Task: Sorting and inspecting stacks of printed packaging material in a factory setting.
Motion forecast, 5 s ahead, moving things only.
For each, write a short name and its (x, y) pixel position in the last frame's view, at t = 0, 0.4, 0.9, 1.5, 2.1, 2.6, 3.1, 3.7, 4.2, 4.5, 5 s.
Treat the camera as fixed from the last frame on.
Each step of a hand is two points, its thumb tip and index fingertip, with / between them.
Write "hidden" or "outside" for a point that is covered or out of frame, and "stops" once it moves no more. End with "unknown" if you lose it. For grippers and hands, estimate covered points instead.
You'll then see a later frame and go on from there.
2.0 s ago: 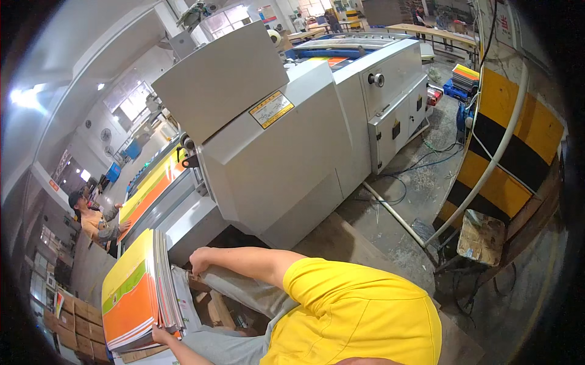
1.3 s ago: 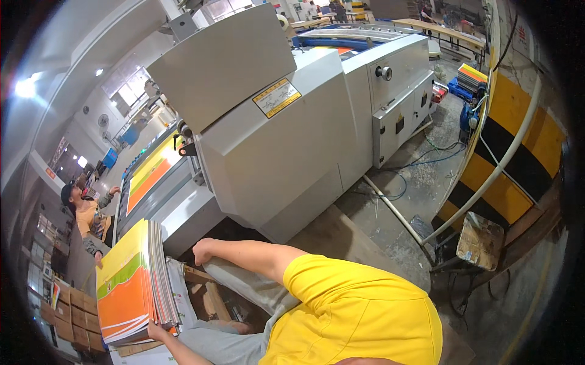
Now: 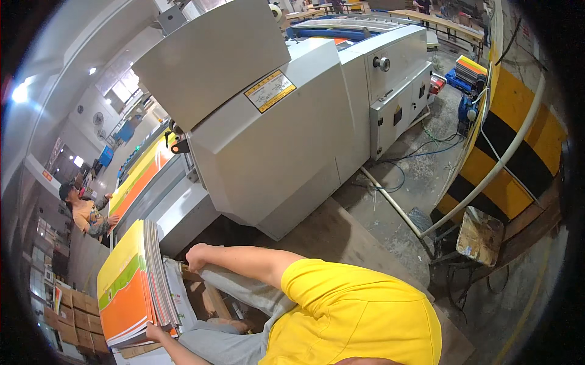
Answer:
bunch of orange, green and yellow printed sheets: (123, 283) (123, 283) (123, 283) (125, 291) (119, 300) (123, 296) (122, 297) (119, 285) (118, 295) (117, 293) (121, 295)
left hand: (146, 321)/(153, 323) (149, 319)/(156, 321) (166, 324)/(162, 324) (160, 320)/(164, 319) (154, 323)/(160, 318) (153, 326)/(156, 322) (155, 324)/(156, 320) (157, 322)/(160, 321) (155, 323)/(156, 318) (162, 319)/(159, 317) (154, 328)/(157, 323)
right hand: (194, 271)/(196, 265) (196, 272)/(199, 265) (199, 279)/(202, 271) (152, 283)/(154, 282) (158, 321)/(154, 319) (158, 305)/(157, 304) (153, 314)/(158, 311) (130, 292)/(131, 296) (155, 320)/(150, 315) (135, 299)/(136, 300) (157, 311)/(158, 310)

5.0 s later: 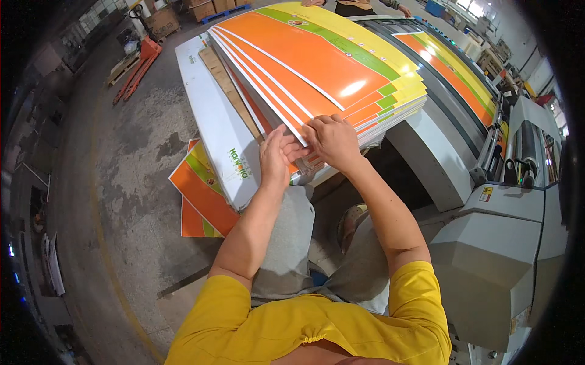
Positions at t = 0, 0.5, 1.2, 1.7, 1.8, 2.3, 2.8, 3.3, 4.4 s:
bunch of orange, green and yellow printed sheets: (314, 57) (311, 58) (317, 56) (319, 56) (324, 52) (320, 59) (323, 59) (323, 59) (334, 59)
left hand: (279, 129)/(286, 125) (294, 135)/(286, 124) (296, 135)/(300, 141) (291, 134)/(298, 129) (298, 141)/(300, 133) (293, 136)/(289, 125) (281, 129)/(289, 126) (293, 137)/(285, 125) (298, 141)/(301, 139)
right hand: (312, 132)/(313, 130) (313, 127)/(315, 122) (311, 121)/(308, 113) (307, 118)/(306, 117) (334, 94)/(322, 99) (311, 130)/(307, 124) (301, 134)/(308, 133) (310, 129)/(310, 117) (319, 110)/(316, 111)

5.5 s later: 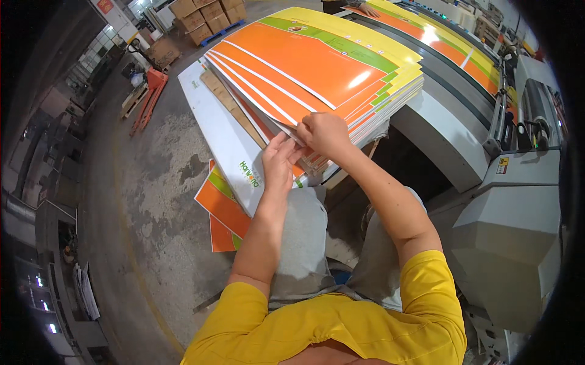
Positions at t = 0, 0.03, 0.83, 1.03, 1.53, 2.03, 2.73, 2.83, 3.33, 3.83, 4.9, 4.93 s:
left hand: (290, 140)/(288, 131) (290, 140)/(288, 131) (292, 139)/(297, 143) (292, 143)/(297, 142) (290, 137)/(297, 133) (298, 144)/(300, 136) (290, 137)/(294, 131) (294, 140)/(293, 131) (292, 140)/(295, 141) (292, 142)/(296, 139) (300, 159)/(299, 154) (301, 159)/(299, 154)
right hand: (300, 127)/(309, 131) (300, 125)/(309, 129) (318, 93)/(316, 97) (301, 118)/(305, 118) (300, 141)/(305, 136) (305, 132)/(304, 128) (302, 135)/(308, 138) (306, 133)/(312, 133) (327, 85)/(313, 95) (306, 143)/(304, 130) (309, 119)/(306, 112) (309, 119)/(306, 112)

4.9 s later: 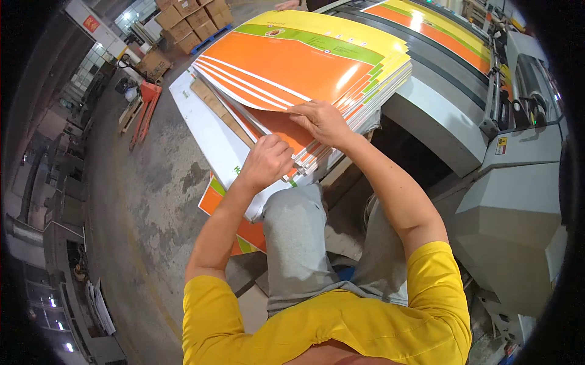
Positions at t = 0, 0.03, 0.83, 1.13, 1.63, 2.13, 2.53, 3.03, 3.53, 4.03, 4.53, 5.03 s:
bunch of orange, green and yellow printed sheets: (298, 62) (298, 62) (292, 66) (289, 63) (285, 64) (280, 67) (281, 66) (279, 68) (281, 68) (281, 67) (278, 64) (282, 67)
left hand: (290, 159)/(289, 155) (291, 159)/(289, 155) (292, 154)/(291, 151) (293, 140)/(288, 127) (268, 139)/(278, 134) (270, 140)/(280, 135) (271, 139)/(279, 135) (270, 140)/(279, 135) (272, 140)/(279, 133) (280, 138)/(279, 129) (278, 138)/(273, 133) (280, 139)/(286, 139)
right hand: (294, 119)/(291, 112) (294, 119)/(291, 112) (298, 126)/(293, 118) (302, 125)/(300, 119) (299, 129)/(309, 131) (305, 126)/(308, 124) (307, 124)/(307, 121) (305, 131)/(308, 128) (285, 138)/(296, 134) (295, 122)/(291, 117) (286, 117)/(284, 111) (292, 130)/(296, 129)

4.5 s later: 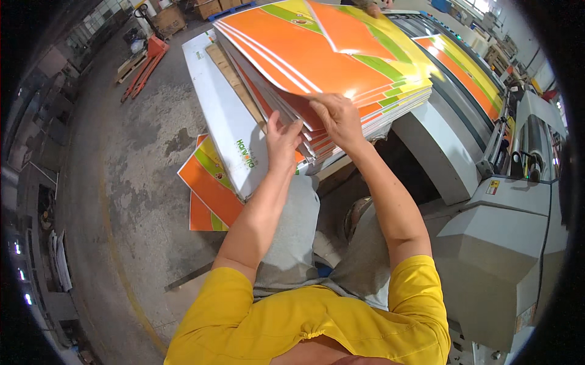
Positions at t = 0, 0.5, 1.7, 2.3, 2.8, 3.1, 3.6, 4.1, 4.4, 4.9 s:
left hand: (295, 121)/(288, 115) (297, 122)/(302, 124) (304, 128)/(309, 132) (305, 126)/(308, 130) (294, 118)/(307, 119) (293, 120)/(303, 119) (297, 125)/(292, 113) (291, 123)/(284, 115) (289, 122)/(286, 115) (293, 123)/(296, 117)
right hand: (313, 103)/(312, 97) (312, 117)/(315, 117) (318, 99)/(317, 95) (317, 119)/(316, 114) (319, 110)/(318, 118) (314, 116)/(311, 111) (312, 112)/(310, 106) (312, 124)/(307, 114) (315, 125)/(314, 120) (307, 122)/(316, 122)

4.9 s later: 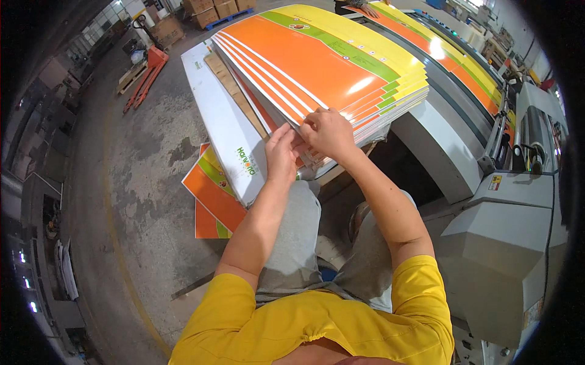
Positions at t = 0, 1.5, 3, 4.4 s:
left hand: (289, 129)/(292, 123) (292, 127)/(301, 126) (290, 131)/(284, 123) (303, 134)/(300, 135)
right hand: (302, 128)/(311, 127) (305, 133)/(303, 122) (304, 123)/(307, 126) (312, 113)/(312, 114)

